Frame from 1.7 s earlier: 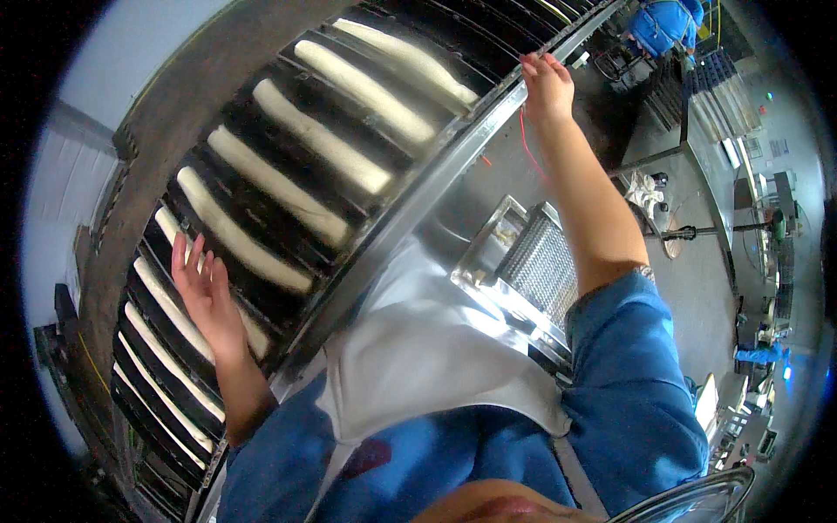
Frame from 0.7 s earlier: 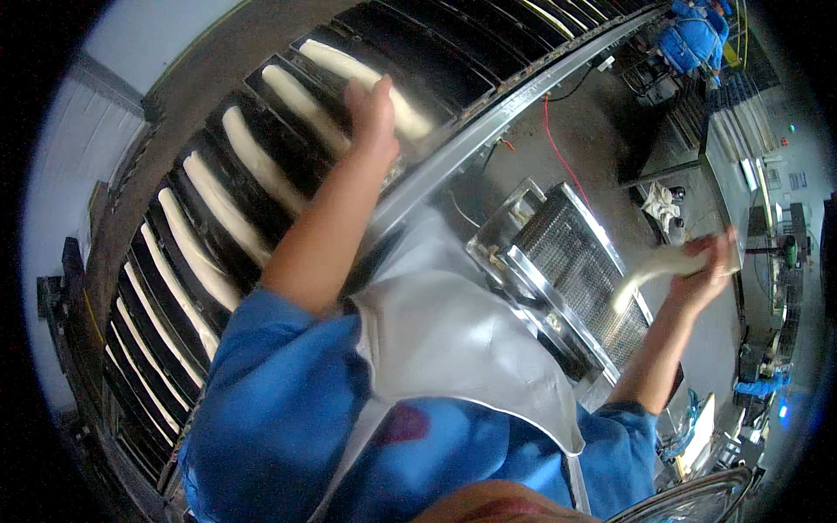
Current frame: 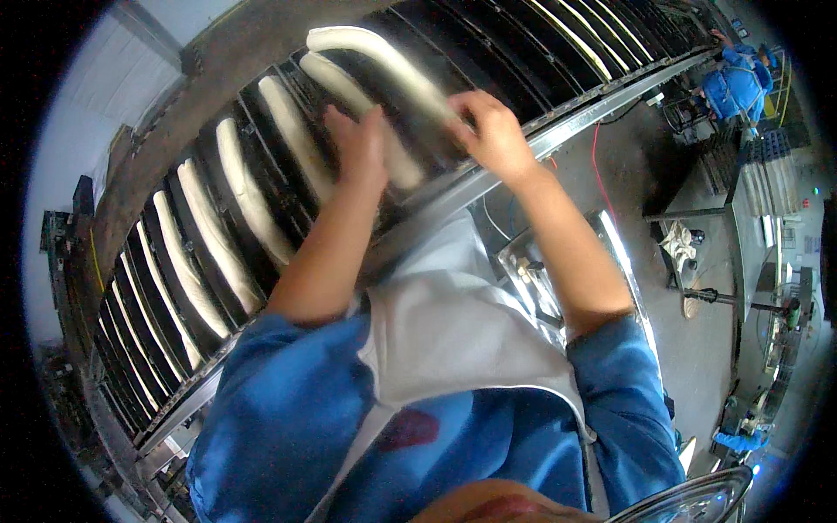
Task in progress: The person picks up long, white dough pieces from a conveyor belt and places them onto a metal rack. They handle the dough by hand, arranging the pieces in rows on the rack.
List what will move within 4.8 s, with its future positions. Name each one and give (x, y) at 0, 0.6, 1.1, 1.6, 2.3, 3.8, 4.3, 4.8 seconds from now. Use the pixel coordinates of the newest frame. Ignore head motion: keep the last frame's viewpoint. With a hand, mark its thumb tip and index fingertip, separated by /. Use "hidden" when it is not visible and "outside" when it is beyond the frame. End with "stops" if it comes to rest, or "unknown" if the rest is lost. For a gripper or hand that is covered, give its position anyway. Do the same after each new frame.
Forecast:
long white dough piece: (392, 65) (372, 92) (398, 92) (393, 78) stops
long white dough piece: hidden hidden hidden (666, 281) (725, 174) (452, 49) (475, 50) (449, 57)
long white dough piece: hidden hidden hidden hidden hidden (658, 318) (658, 318) (648, 274)
black grooved baking tray: (438, 76) (437, 81) (463, 78) (485, 44) (496, 39) (449, 48) (460, 49) (459, 54)
left hand: (375, 108)/(336, 110) (336, 152)/(293, 138) (355, 142)/(314, 128) (365, 91)/(330, 84) (393, 87)/(348, 81) (332, 120)/(304, 106) (335, 117)/(311, 102) (339, 123)/(298, 117)
right hand: (458, 118)/(458, 106) (400, 153)/(405, 149) (414, 127)/(412, 104) (574, 178)/(597, 150) (783, 180)/(780, 166) (477, 88)/(487, 70) (520, 100)/(526, 82) (632, 213)/(653, 206)

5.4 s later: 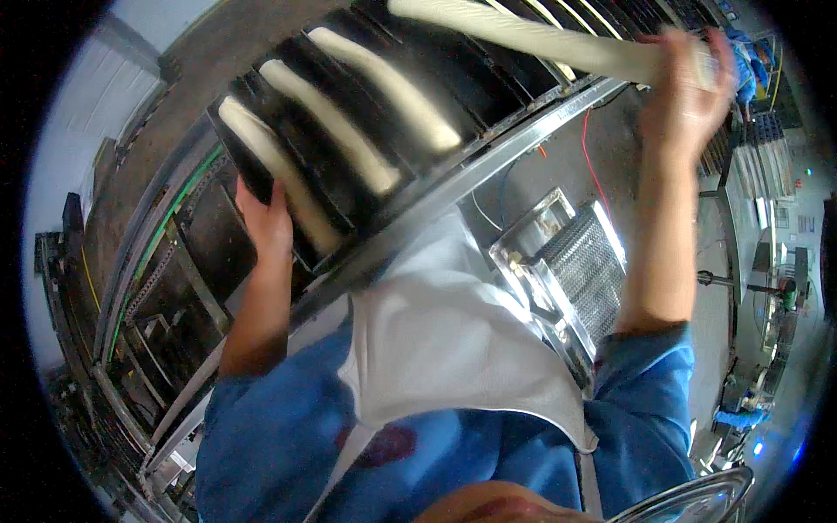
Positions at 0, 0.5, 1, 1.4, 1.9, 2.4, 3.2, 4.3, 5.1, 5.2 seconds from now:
long white dough piece: (556, 44) (425, 51) (487, 59) (238, 284) stops
long white dough piece: hidden hidden hidden (621, 307) (694, 216) (429, 80) stops
long white dough piece: hidden hidden hidden (649, 383) hidden hidden (633, 342) (785, 280) (386, 138) (386, 138)
black grooved baking tray: (386, 89) (381, 90) (407, 89) (423, 95) (393, 95) (189, 325) stops
left hand: (280, 182)/(246, 169) (259, 199)/(230, 191) (262, 194)/(231, 185) (263, 184)/(230, 178) (260, 194)/(220, 190) (212, 214)/(179, 203) (270, 172)/(236, 135) (305, 201)/(284, 160) (318, 190)/(303, 150) (324, 189)/(312, 151)
right hand: (667, 39)/(702, 38) (454, 110)/(463, 96) (486, 118)/(500, 95) (564, 271)/(589, 252) (765, 223)/(749, 197) (520, 76)/(535, 62) (589, 283)/(610, 273) (778, 191)/(771, 183) (624, 194)/(627, 183) (619, 260)/(630, 246)

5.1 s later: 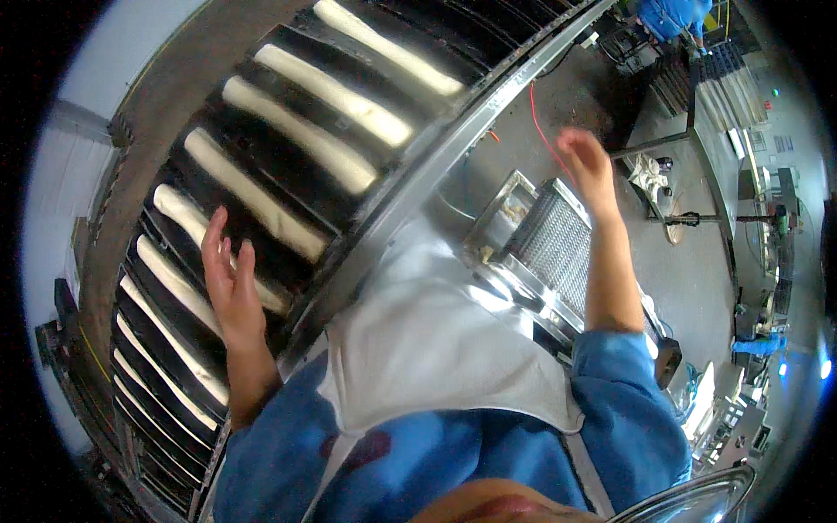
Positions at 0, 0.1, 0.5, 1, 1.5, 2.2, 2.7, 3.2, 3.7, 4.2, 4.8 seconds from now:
long white dough piece: hidden (640, 334) (622, 313) (562, 88) (309, 120) (326, 124) (335, 128) stops
long white dough piece: hidden hidden hidden hidden hidden hidden (634, 311) (709, 245) (372, 66) (359, 66) (376, 75)
black grooved baking tray: (458, 16) (458, 16) (458, 16) (368, 56) (352, 93) (393, 90) (367, 95) (381, 71) (373, 69) (363, 75) (375, 80)
left hand: (244, 246)/(221, 214) (248, 245)/(229, 213) (332, 117)/(311, 92) (279, 109)/(266, 118) (259, 165)/(237, 174) (273, 181)/(244, 186) (252, 194)/(216, 200) (278, 165)/(234, 170) (287, 160)/(243, 162) stops
right hand: (561, 151)/(563, 138) (576, 219)/(586, 201) (589, 266)/(604, 259) (751, 96)/(720, 62) (392, 105)/(388, 94) (339, 166)/(348, 125) (584, 285)/(611, 268) (775, 244)/(761, 216) (546, 40)/(527, 39) (376, 93)/(402, 83) (459, 112)/(464, 85)

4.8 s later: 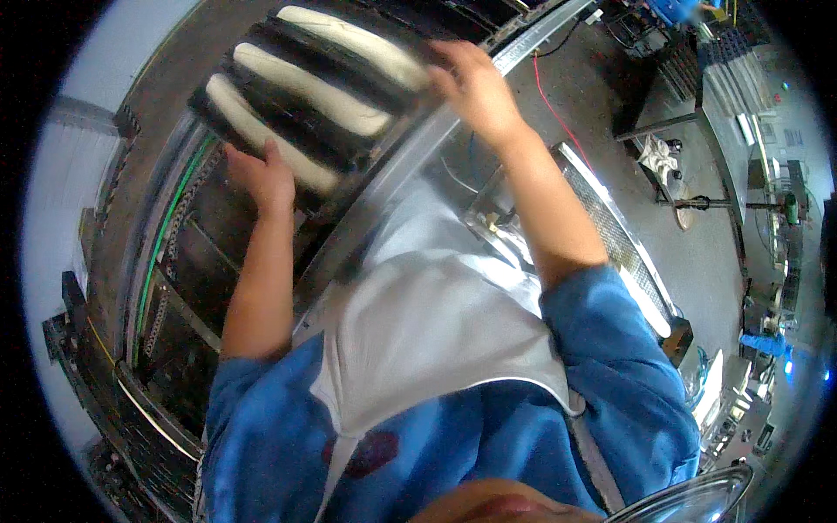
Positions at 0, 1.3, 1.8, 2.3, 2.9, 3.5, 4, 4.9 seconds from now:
long white dough piece: (356, 42) (330, 70) stops
long white dough piece: (643, 302) outside (347, 27) (367, 21) (367, 34) stops
long white dough piece: hidden hidden hidden hidden (636, 287) (674, 87) (380, 27) (380, 27)
black grooved baking tray: (356, 47) (332, 69) (327, 79) (338, 69) (330, 65) (322, 83) (300, 109) (281, 137)
left hand: (272, 136)/(229, 143) (247, 180)/(204, 182) (241, 192)/(200, 193) (250, 178)/(207, 177) (243, 170)/(203, 176) (236, 197)/(196, 201) (219, 229)/(186, 232) (211, 182)/(172, 158)
right hand: (444, 75)/(449, 49) outside (393, 51)/(401, 36) (401, 55)/(431, 27) (579, 243)/(603, 233) (808, 153)/(776, 95) (522, 3)/(515, 4) (595, 261)/(615, 250)

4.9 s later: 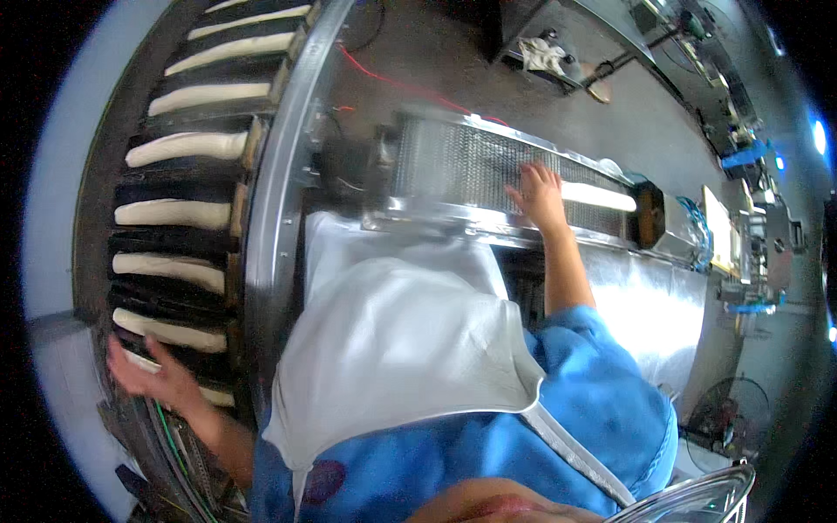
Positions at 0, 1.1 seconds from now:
long white dough piece: (588, 195) (540, 176)
left hand: (146, 332)/(114, 332) (184, 328)/(168, 308)
right hand: (510, 187)/(523, 165) (492, 156)/(507, 133)

